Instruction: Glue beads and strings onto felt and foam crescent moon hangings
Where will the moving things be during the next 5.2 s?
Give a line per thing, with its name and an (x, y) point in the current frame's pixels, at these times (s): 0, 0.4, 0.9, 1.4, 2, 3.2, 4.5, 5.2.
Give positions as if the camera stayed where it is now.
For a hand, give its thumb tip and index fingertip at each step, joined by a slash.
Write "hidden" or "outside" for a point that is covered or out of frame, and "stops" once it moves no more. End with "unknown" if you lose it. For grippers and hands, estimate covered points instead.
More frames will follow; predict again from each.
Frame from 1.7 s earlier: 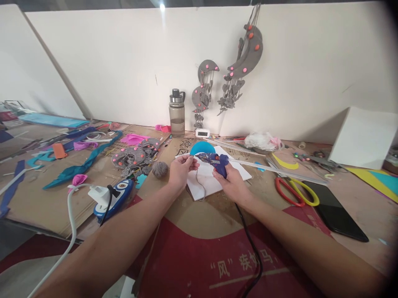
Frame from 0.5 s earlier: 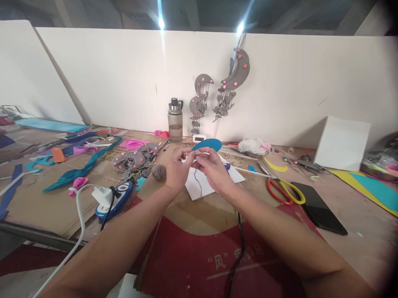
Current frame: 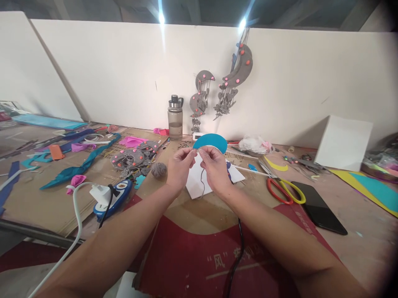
blue foam crescent moon: (211, 140) (214, 140) (213, 145) (197, 141) (193, 137) (193, 137) (184, 134) (184, 134)
dark blue hot glue gun: (228, 166) (228, 166) hidden hidden hidden hidden (223, 156) (213, 154)
gray yarn strand: (201, 178) (203, 178) (207, 176) (210, 177) (208, 177) (209, 177) (194, 174) (194, 174)
left hand: (196, 151)/(197, 155) (198, 152)/(199, 157) (200, 152)/(199, 157) (205, 156)/(203, 159) (202, 155)/(200, 159) (203, 155)/(200, 158) (193, 151)/(191, 155) (193, 152)/(190, 155)
right hand: (201, 150)/(200, 153) (202, 150)/(202, 155) (202, 153)/(203, 154) (204, 151)/(204, 153) (205, 148)/(210, 157) (202, 155)/(204, 157) (222, 164)/(224, 163) (212, 165)/(211, 160)

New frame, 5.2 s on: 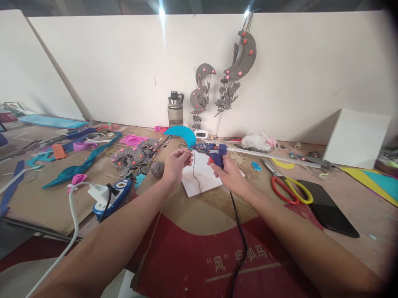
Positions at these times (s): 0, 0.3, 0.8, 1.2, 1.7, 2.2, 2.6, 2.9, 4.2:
dark blue hot glue gun: (214, 152) (213, 153) (213, 154) (213, 154) (218, 153) (222, 149) (215, 151) (214, 152) (218, 159)
right hand: (212, 163)/(212, 158) (211, 164)/(211, 160) (211, 165)/(211, 162) (212, 164)/(211, 162) (215, 164)/(215, 162) (220, 159)/(220, 160) (212, 161)/(211, 158) (212, 162)/(211, 159) (218, 166)/(223, 168)

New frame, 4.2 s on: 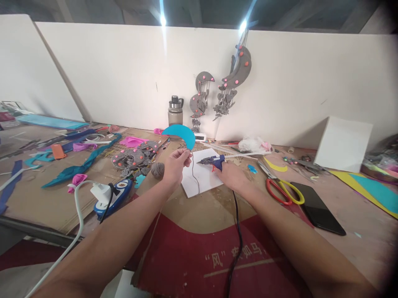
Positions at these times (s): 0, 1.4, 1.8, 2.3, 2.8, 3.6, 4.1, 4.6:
blue foam crescent moon: (182, 131) (186, 131) (187, 132) (197, 137) (209, 141) (213, 145) (207, 141) (206, 140)
dark blue hot glue gun: (216, 161) (202, 162) (202, 162) (202, 162) (202, 162) (202, 162) hidden hidden
gray yarn strand: (193, 173) (207, 178) stops
left hand: (191, 151)/(190, 155) (193, 153)/(192, 154) (194, 153)/(192, 157) (197, 154)/(197, 157) (200, 159)/(199, 160) (204, 160)/(203, 161) (197, 154)/(194, 158) (194, 153)/(194, 155)
right hand: (216, 168)/(221, 170) (199, 153)/(201, 156) (198, 153)/(201, 156) (200, 154)/(199, 149) (203, 158)/(204, 152) (201, 154)/(206, 157) (199, 156)/(200, 159) (199, 159)/(200, 163)

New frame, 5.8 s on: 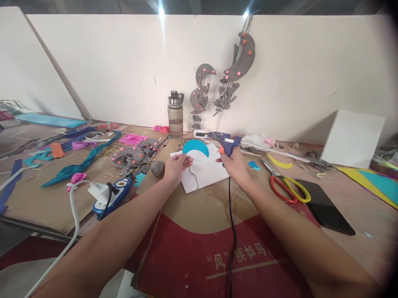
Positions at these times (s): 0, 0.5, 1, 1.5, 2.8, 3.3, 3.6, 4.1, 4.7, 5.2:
blue foam crescent moon: (196, 145) (195, 144) (197, 144) (196, 144) (204, 137) (213, 143) (216, 144) (219, 143) (223, 150) (205, 141)
dark blue hot glue gun: (226, 142) (212, 153) (209, 155) (209, 155) (205, 159) stops
gray yarn strand: (193, 174) (195, 175) (194, 174) (194, 175) (193, 170) (206, 178) (209, 182) stops
left hand: (187, 154)/(188, 156) (188, 153)/(188, 156) (191, 152)/(190, 157) (190, 153)/(190, 156) (191, 149)/(190, 151) (198, 154)/(198, 155) (202, 155)/(200, 157) (205, 156)/(203, 159) (206, 159)/(206, 162) (209, 160)/(206, 164)
right hand: (221, 154)/(222, 148) (207, 162)/(208, 160) (206, 164)/(207, 160) (207, 164)/(207, 158) (206, 160)/(208, 162) (205, 155)/(205, 159) (208, 153)/(207, 158) (208, 153)/(208, 158) stops

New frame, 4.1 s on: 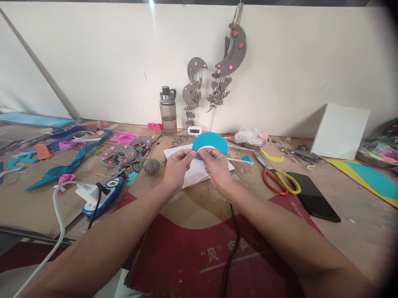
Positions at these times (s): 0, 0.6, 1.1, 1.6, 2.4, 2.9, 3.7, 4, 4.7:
blue foam crescent moon: (211, 139) (215, 145) (197, 137) (191, 135) (189, 135) (193, 136) (187, 139) (185, 139) (189, 141)
gray yarn strand: (203, 178) (201, 176) (202, 176) (202, 176) (203, 178) (204, 179) (197, 159) (197, 160) (206, 178)

